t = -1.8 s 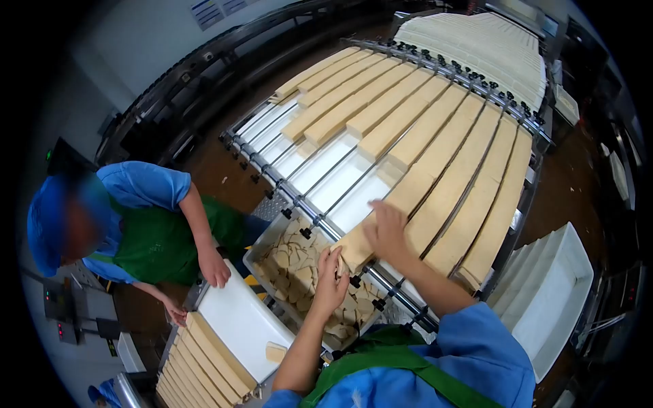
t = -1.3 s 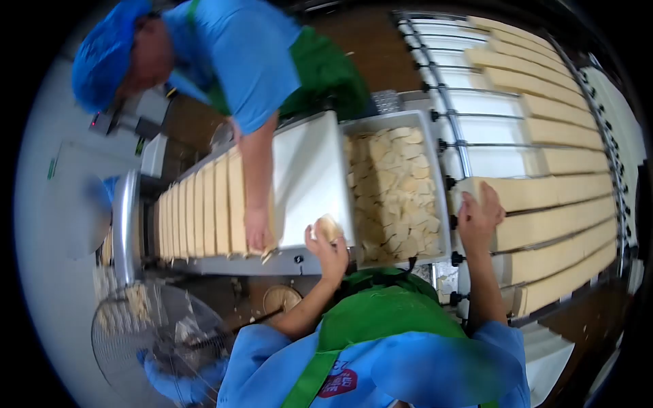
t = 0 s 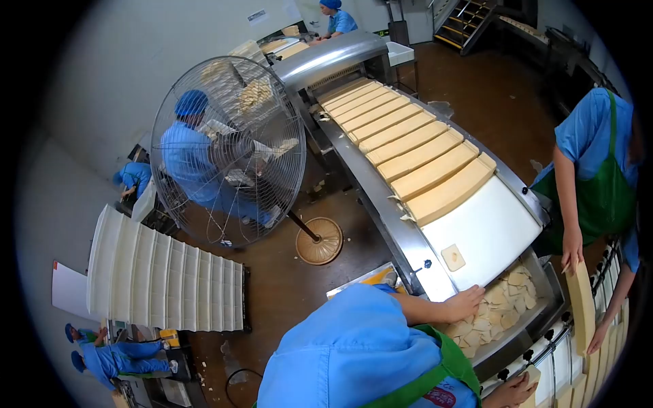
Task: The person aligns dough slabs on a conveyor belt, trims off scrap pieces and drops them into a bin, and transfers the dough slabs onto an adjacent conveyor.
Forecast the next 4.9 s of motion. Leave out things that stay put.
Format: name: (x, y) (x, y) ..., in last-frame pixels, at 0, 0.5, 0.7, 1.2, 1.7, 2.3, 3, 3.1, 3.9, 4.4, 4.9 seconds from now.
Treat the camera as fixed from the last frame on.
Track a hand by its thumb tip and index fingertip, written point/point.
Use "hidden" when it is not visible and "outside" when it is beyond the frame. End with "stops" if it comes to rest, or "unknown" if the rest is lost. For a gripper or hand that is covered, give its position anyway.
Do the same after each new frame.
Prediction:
long dough slab: (529, 391) hidden hidden hidden outside outside stops
long dough slab: (436, 171) (436, 171) (436, 171) (436, 171) (436, 171) (436, 171) (449, 170) (449, 170) (528, 264) (555, 365) (555, 391)
small dough scrap: hidden hidden hidden hidden hidden hidden hidden hidden hidden (553, 322) (549, 357)
left hand: (470, 310)/(478, 300) (468, 307)/(468, 305) (468, 308)/(467, 306) (465, 310)/(466, 307) (457, 314)/(463, 312) (398, 202)/(396, 189) (424, 208)/(414, 182) (424, 208)/(414, 181) (477, 252)/(491, 227) (538, 334)/(562, 317) (542, 362)/(558, 353)
right hand: (526, 373)/(527, 373) (532, 363)/(537, 364) (538, 352)/(545, 352) (527, 363)/(537, 364) (530, 369)/(535, 369) (513, 328)/(518, 320) (460, 154)/(478, 148) (463, 151)/(482, 146) (551, 277)/(561, 304) (556, 398)/outside (553, 405)/outside

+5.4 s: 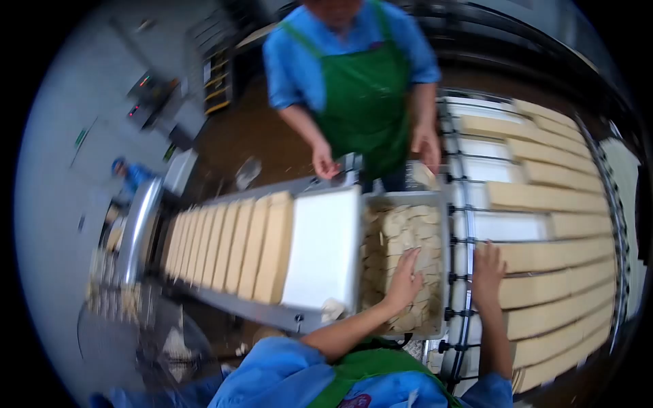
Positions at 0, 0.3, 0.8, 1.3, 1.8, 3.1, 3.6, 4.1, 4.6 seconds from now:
long dough slab: (525, 256) (530, 261) (488, 278) (488, 278) (488, 278) hidden hidden hidden hidden
long dough slab: (254, 248) (254, 248) (254, 248) (279, 248) (282, 251) (486, 223) (515, 224) (521, 229) (521, 229)
small dough scrap: hidden hidden hidden hidden hidden (448, 216) (468, 222) hidden hidden
left hand: (418, 272)/(417, 249) (367, 294)/(361, 273) (250, 301)/(242, 296) (266, 290)/(249, 282) (271, 291)/(253, 281) (446, 236)/(453, 202) (459, 232)/(462, 207) (345, 298)/(332, 279) (248, 302)/(235, 297)
right hand: (478, 273)/(479, 249) (487, 268)/(491, 246) (378, 275)/(378, 252) (257, 257)/(250, 239) (257, 213)/(267, 199) (526, 228)/(533, 230) (529, 224)/(545, 224) (499, 249)/(519, 237) (322, 312)/(317, 295)

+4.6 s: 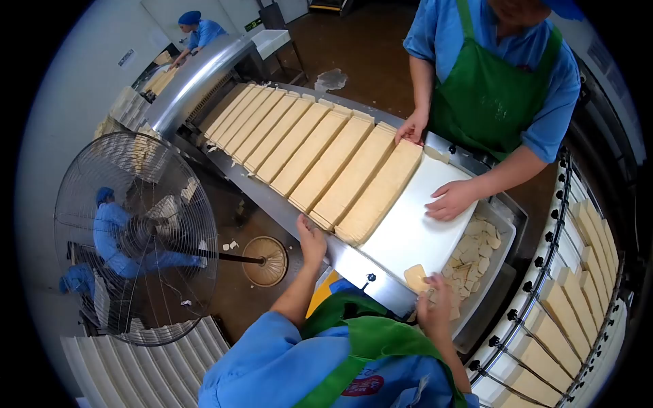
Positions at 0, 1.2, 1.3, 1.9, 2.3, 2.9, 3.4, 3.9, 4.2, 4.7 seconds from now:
long dough slab: (354, 176) (364, 181) (364, 183) (454, 247) (453, 390) outside outside outside outside outside
small dough scrap: hidden hidden hidden hidden hidden hidden hidden (464, 366) (476, 295) hidden
left hand: (315, 229)/(301, 215) (345, 232)/(325, 204) (345, 234)/(326, 206) (405, 259)/(412, 227) (425, 370)/(439, 378) (419, 404)/outside outside (461, 372)/(471, 369) (445, 318)/(456, 307) (433, 325)/(441, 326)
right hand: (423, 295)/(432, 277) (373, 135)/(393, 127) (379, 137)/(400, 131) (490, 241)/(507, 257) outside outside outside outside (443, 407)/(450, 403) (449, 402)/(458, 396)

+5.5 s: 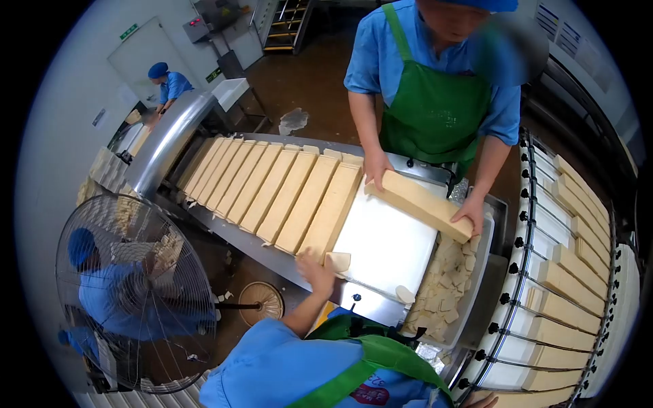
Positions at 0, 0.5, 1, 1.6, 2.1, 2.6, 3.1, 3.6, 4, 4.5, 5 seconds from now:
long dough slab: (520, 400) (509, 403) (503, 407) (503, 407) (503, 407) (503, 407) hidden hidden hidden hidden hidden
long dough slab: (332, 211) (336, 208) (339, 204) (341, 205) (411, 232) (498, 361) (515, 380) (529, 385) (528, 388) (523, 385) (522, 384)
left hand: (327, 258)/(307, 249) (325, 265)/(304, 249) (335, 260)/(310, 242) (340, 263)/(313, 240) (368, 263)/(359, 233) (455, 360)/(488, 344) (467, 384)/(495, 378) (467, 322)/(486, 304) (421, 320)/(428, 313) (506, 325)/(498, 250) (499, 276)/(499, 231)
right hand: (472, 391)/(495, 392) (484, 400)/(498, 398) (451, 306)/(471, 294) (341, 169)/(356, 158) (429, 210)/(458, 214) (525, 367)/(526, 380) (521, 382)/(529, 379) (483, 376)/(495, 376) (485, 377)/(490, 376) (481, 383)/(489, 380) (478, 381)/(485, 379)

